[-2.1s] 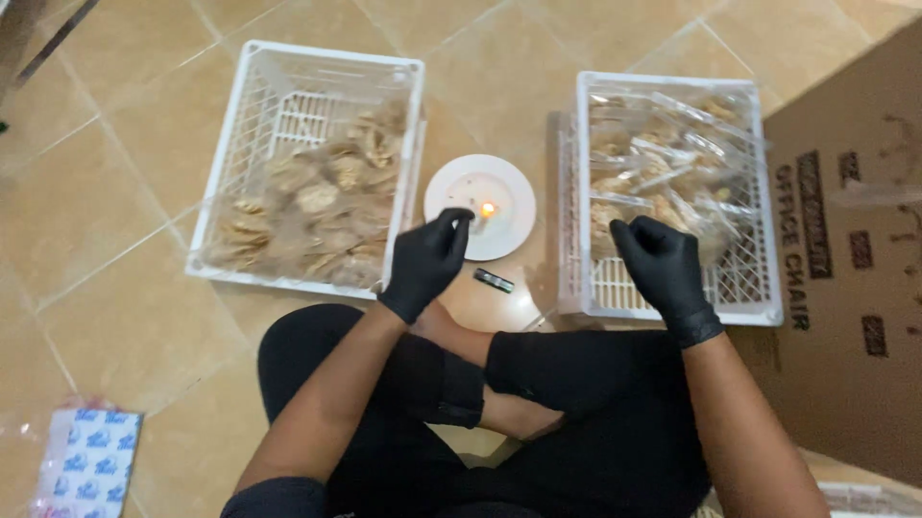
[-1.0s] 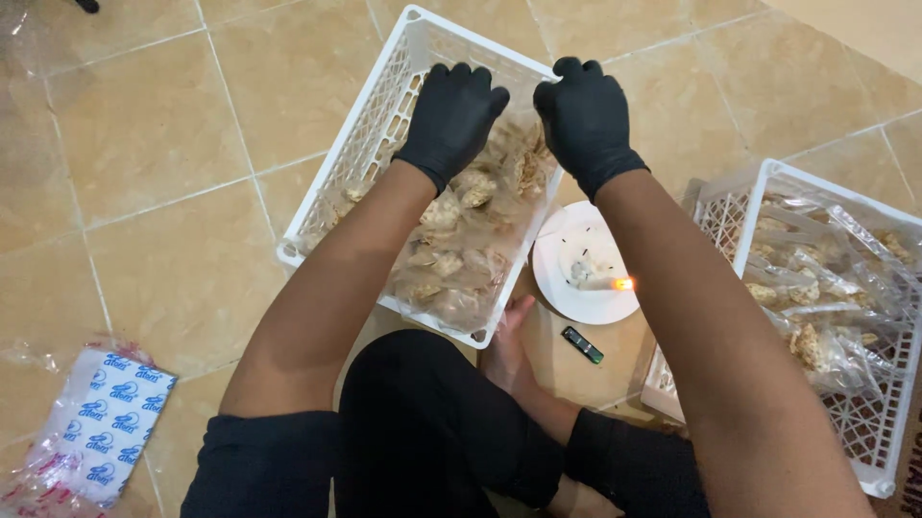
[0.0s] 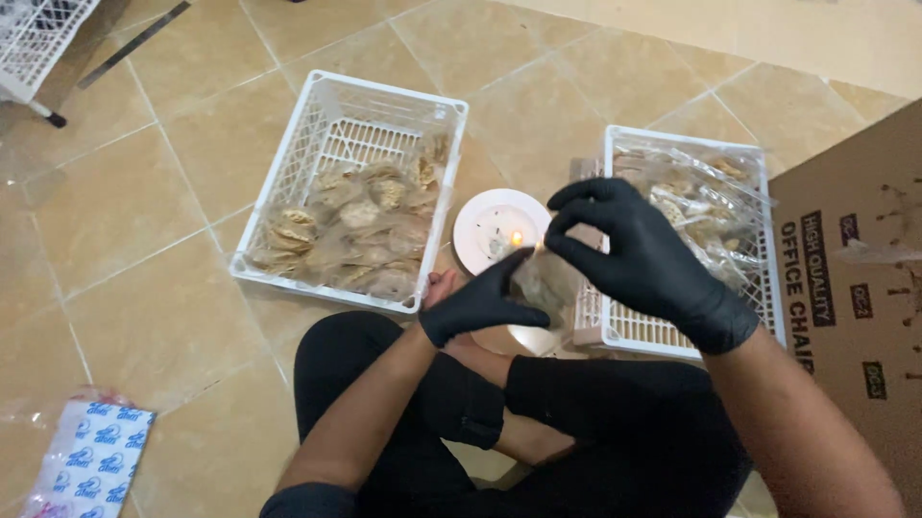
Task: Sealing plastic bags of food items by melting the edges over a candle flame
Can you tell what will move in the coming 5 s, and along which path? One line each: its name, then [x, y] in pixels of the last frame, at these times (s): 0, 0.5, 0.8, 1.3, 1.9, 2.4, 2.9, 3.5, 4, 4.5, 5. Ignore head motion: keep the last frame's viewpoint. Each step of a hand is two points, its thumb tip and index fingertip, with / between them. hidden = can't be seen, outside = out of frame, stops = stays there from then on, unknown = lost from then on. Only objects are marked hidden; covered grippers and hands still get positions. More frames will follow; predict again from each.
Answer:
clear plastic bag of crackers: [543, 285] [545, 313] [558, 307] [575, 312] [541, 292] [551, 321] [543, 330] [526, 317] [531, 298] [534, 296] [541, 289]
left hand: [548, 315]/[543, 250] [540, 340]/[540, 287] [525, 298]/[550, 269] [542, 295]/[557, 264] [526, 275]/[521, 271] [539, 311]/[541, 281] [562, 331]/[545, 279] [542, 323]/[531, 266] [534, 297]/[529, 259] [519, 269]/[525, 259] [522, 277]/[517, 249]
right hand: [549, 234]/[549, 233] [604, 301]/[598, 298] [598, 306]/[593, 305] [586, 308]/[586, 312] [575, 308]/[580, 306] [576, 302]/[579, 301] [594, 295]/[599, 295] [612, 279]/[616, 243] [571, 269]/[573, 267] [576, 263]/[565, 268] [574, 264]/[569, 261]

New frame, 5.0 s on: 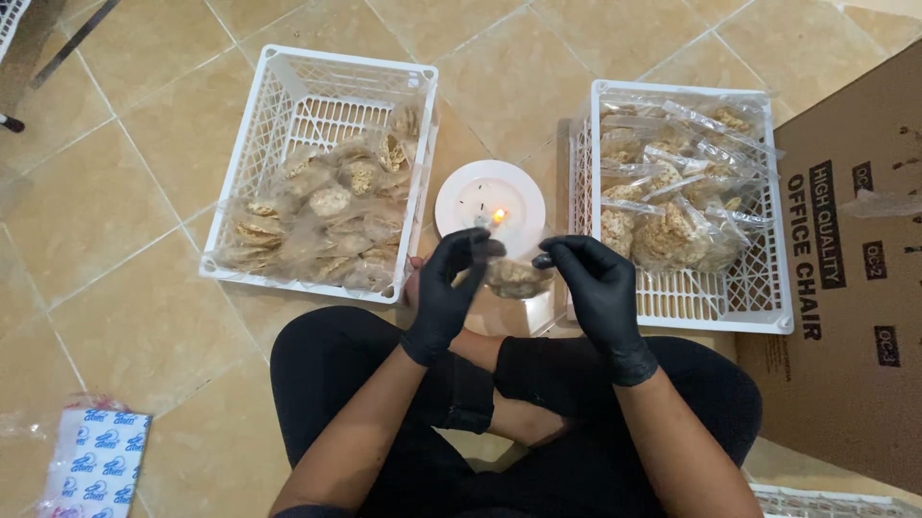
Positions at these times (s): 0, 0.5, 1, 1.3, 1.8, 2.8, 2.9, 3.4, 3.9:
clear plastic bag of crackers: [516, 275] [504, 290] [496, 289] [516, 272] [521, 273] [531, 304] [514, 298] [511, 284] [510, 275]
left hand: [497, 263]/[489, 233] [483, 248]/[499, 249] [470, 244]/[481, 233] [474, 255]/[478, 243] [497, 255]/[492, 250] [522, 277]/[533, 272] [514, 266]/[518, 261] [490, 252]/[500, 250] [477, 249]/[487, 240]
right hand: [549, 246]/[544, 243] [537, 250]/[537, 241] [531, 256]/[533, 246] [532, 251]/[539, 242] [550, 246]/[554, 238] [551, 257]/[548, 249] [576, 239]/[568, 223] [547, 243]/[548, 240] [541, 248]/[546, 234]

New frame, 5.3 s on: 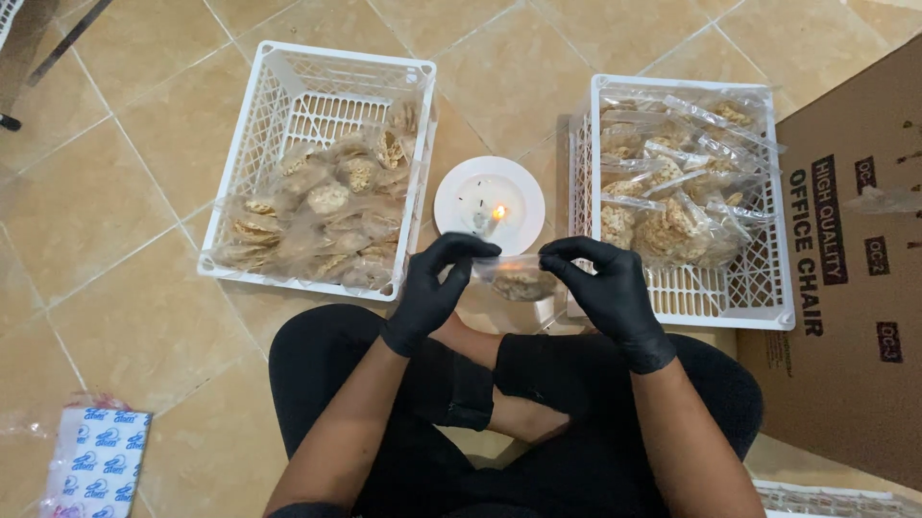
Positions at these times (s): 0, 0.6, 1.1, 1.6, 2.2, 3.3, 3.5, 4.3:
left hand: [473, 254]/[484, 240] [517, 271]/[513, 269] [481, 262]/[487, 249] [475, 264]/[487, 255] [487, 263]/[490, 245] [492, 273]/[489, 277] [494, 276]/[490, 281] [487, 270]/[485, 275]
right hand: [541, 259]/[543, 251] [531, 265]/[527, 256] [537, 249]/[538, 238] [553, 250]/[549, 241] [546, 245]/[555, 235] [522, 233]/[525, 233] [521, 229]/[519, 226] [511, 219]/[512, 221]

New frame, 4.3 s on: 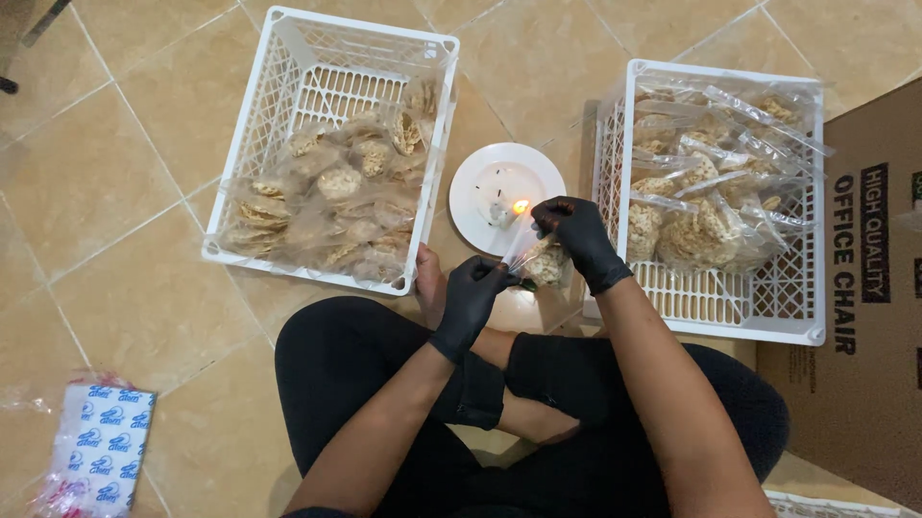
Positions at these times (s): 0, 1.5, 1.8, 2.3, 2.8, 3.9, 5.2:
clear plastic bag of crackers: [539, 258] [538, 255] [540, 255] [540, 250] [540, 247] [542, 241] [546, 236]
left hand: [505, 264]/[503, 269] [502, 259]/[499, 264] [504, 262]/[500, 267] [505, 255]/[501, 260] [508, 248]/[504, 254] [512, 236]/[508, 243] [514, 230]/[509, 234]
right hand: [533, 212]/[535, 214] [531, 207]/[531, 207] [531, 208]/[531, 208] [533, 202]/[537, 201] [535, 197]/[539, 199] [538, 192]/[544, 195] [551, 182]/[552, 188]

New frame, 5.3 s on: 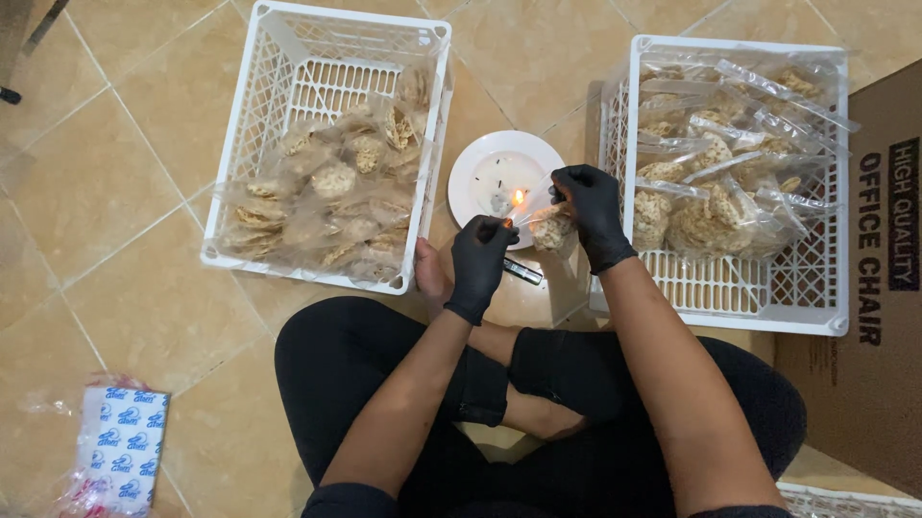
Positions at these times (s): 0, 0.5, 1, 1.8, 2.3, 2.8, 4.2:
clear plastic bag of crackers: [547, 227] [551, 224] [553, 219] [557, 216] [560, 215] [561, 212] [547, 225]
left hand: [515, 221]/[510, 225] [518, 220]/[515, 221] [518, 215]/[517, 219] [521, 209]/[522, 214] [524, 211]/[523, 215] [529, 206]/[526, 212] [513, 221]/[511, 228]
right hand: [553, 172]/[556, 176] [557, 171]/[559, 177] [564, 167]/[565, 174] [573, 164]/[572, 172] [575, 165]/[576, 172] [584, 165]/[584, 167] [560, 171]/[562, 176]

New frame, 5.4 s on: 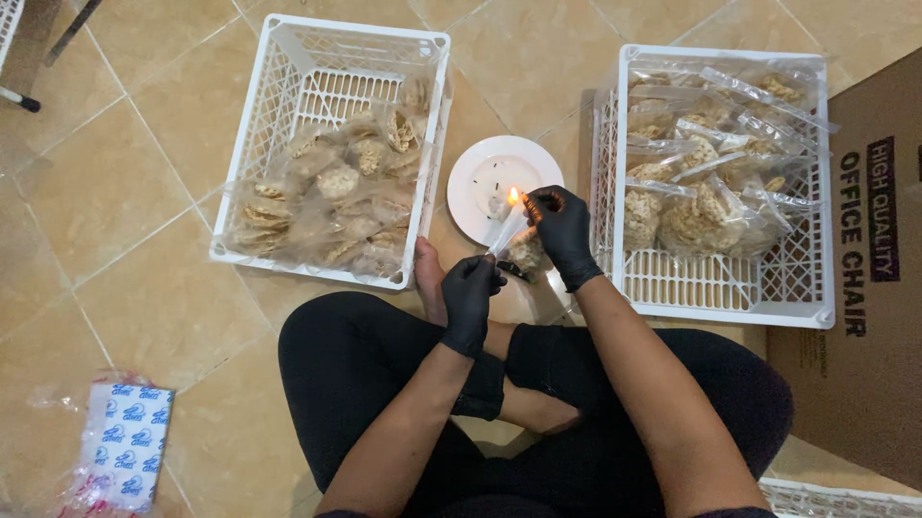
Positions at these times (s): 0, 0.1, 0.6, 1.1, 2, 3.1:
clear plastic bag of crackers: [523, 248] [522, 250] [522, 241] [641, 228] [675, 250] [639, 248]
left hand: [492, 255]/[491, 262] [493, 259]/[492, 265] [487, 254]/[483, 253] [592, 228]/[584, 223] [685, 277]/[679, 268] [663, 312]/[662, 291]
right hand: [522, 196]/[524, 198] [523, 199]/[524, 202] [541, 200]/[540, 202] [684, 191]/[684, 195] [681, 227]/[680, 231] [665, 272]/[668, 275]

